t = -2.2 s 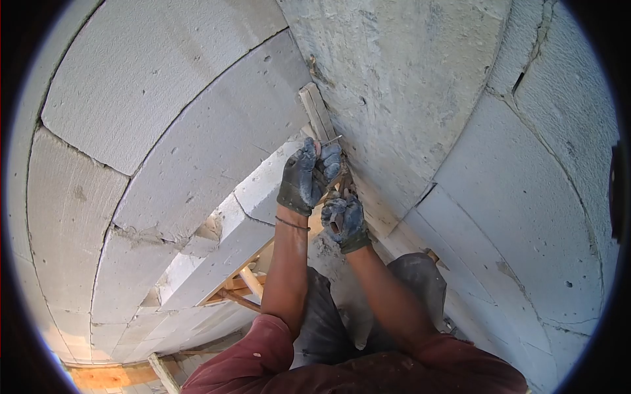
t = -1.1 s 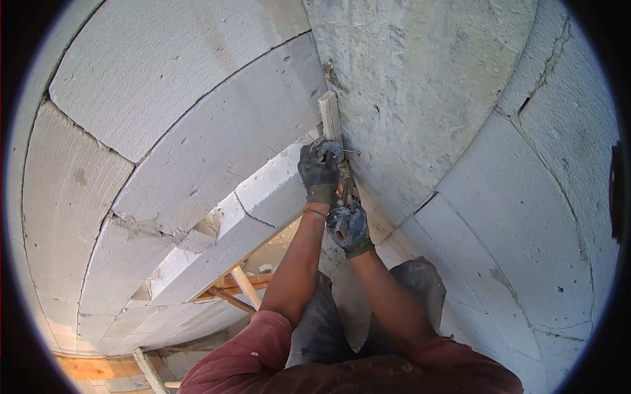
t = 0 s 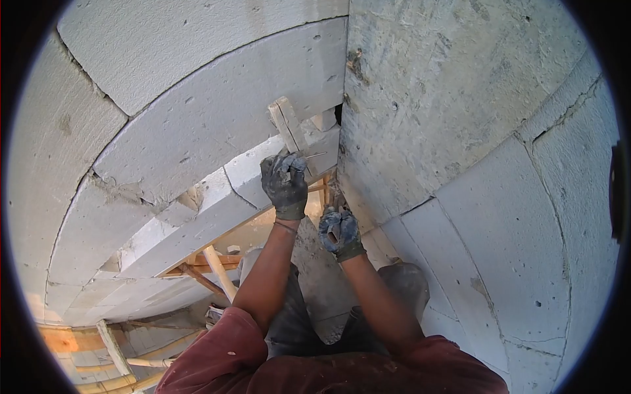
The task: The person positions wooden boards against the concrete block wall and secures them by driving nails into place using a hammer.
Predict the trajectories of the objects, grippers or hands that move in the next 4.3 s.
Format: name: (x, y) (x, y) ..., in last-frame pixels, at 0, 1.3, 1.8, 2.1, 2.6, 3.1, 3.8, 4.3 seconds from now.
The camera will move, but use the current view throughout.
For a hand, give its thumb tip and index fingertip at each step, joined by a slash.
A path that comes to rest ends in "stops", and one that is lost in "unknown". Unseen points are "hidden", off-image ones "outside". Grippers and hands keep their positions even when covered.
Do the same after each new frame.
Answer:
claw hammer with wooden handle: (335, 195) (351, 209) (362, 151) (357, 144) (361, 141) (363, 140) (365, 144) (365, 138)
short pale wooden board: (291, 133) (335, 109) (334, 105) (332, 104) (335, 112) (335, 106) (336, 96) (332, 112)
steel nail: (314, 156) (342, 139) (342, 140) (339, 140) (317, 172) (320, 134) (350, 90) hidden
left hand: (298, 161)/(297, 159) (333, 135)/(331, 134) (332, 136)/(331, 135) (328, 137)/(329, 136) (299, 180)/(307, 179) (319, 152)/(330, 154) (347, 98)/(359, 92) (339, 162)/(346, 161)
right hand: (341, 206)/(332, 206) (350, 221)/(329, 225) (346, 190)/(354, 183) (345, 179)/(348, 175) (351, 181)/(359, 169) (356, 178)/(361, 168) (354, 178)/(355, 170) (354, 180)/(360, 169)

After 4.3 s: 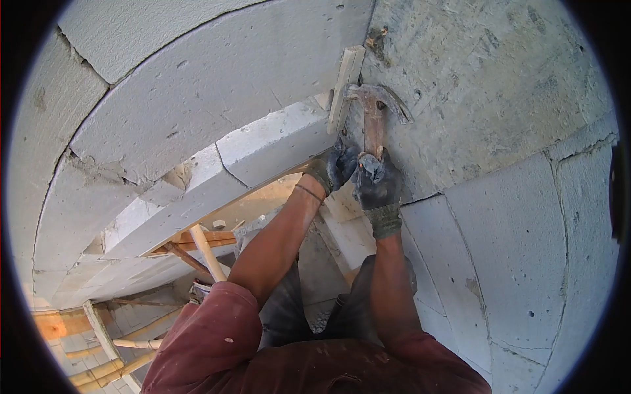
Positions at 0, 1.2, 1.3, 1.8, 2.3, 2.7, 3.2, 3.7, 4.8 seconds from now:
claw hammer with wooden handle: (374, 123) (373, 124) (374, 124) (374, 126) (370, 169) (366, 164) (379, 176) (367, 158) (366, 162)
left hand: (340, 144)/(348, 144) (339, 135)/(344, 134) (338, 133)/(344, 132) (335, 126)/(341, 123) (333, 125)/(343, 119) (337, 122)/(348, 118) (336, 124)/(345, 120) (335, 124)/(342, 120) (328, 126)/(340, 124)
right hand: (358, 166)/(366, 155) (357, 167)/(366, 155) (364, 163)/(364, 157) (360, 162)/(362, 157) (349, 198)/(355, 187) (349, 196)/(359, 186) (352, 195)/(362, 190) (359, 189)/(364, 181) (348, 195)/(359, 183)

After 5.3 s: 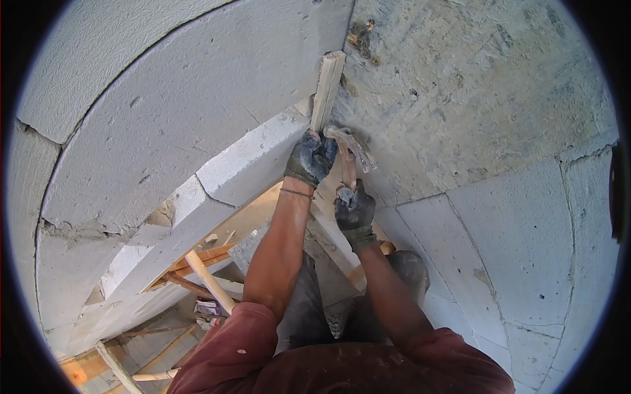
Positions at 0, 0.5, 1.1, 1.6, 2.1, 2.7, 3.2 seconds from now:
claw hammer with wooden handle: (348, 161) (353, 165) (346, 159) (347, 165) (343, 158) (374, 208) (361, 139)
left hand: (315, 134)/(317, 130) (315, 136)/(314, 131) (313, 132)/(317, 129) (314, 135)/(316, 131) (313, 134)/(319, 129) (318, 132)/(296, 126) (309, 110)/(300, 106)
right hand: (340, 193)/(346, 187) (338, 194)/(348, 181) (336, 192)/(342, 186) (332, 193)/(335, 188) (335, 186)/(335, 186) (364, 239)/(369, 228) (349, 173)/(356, 161)

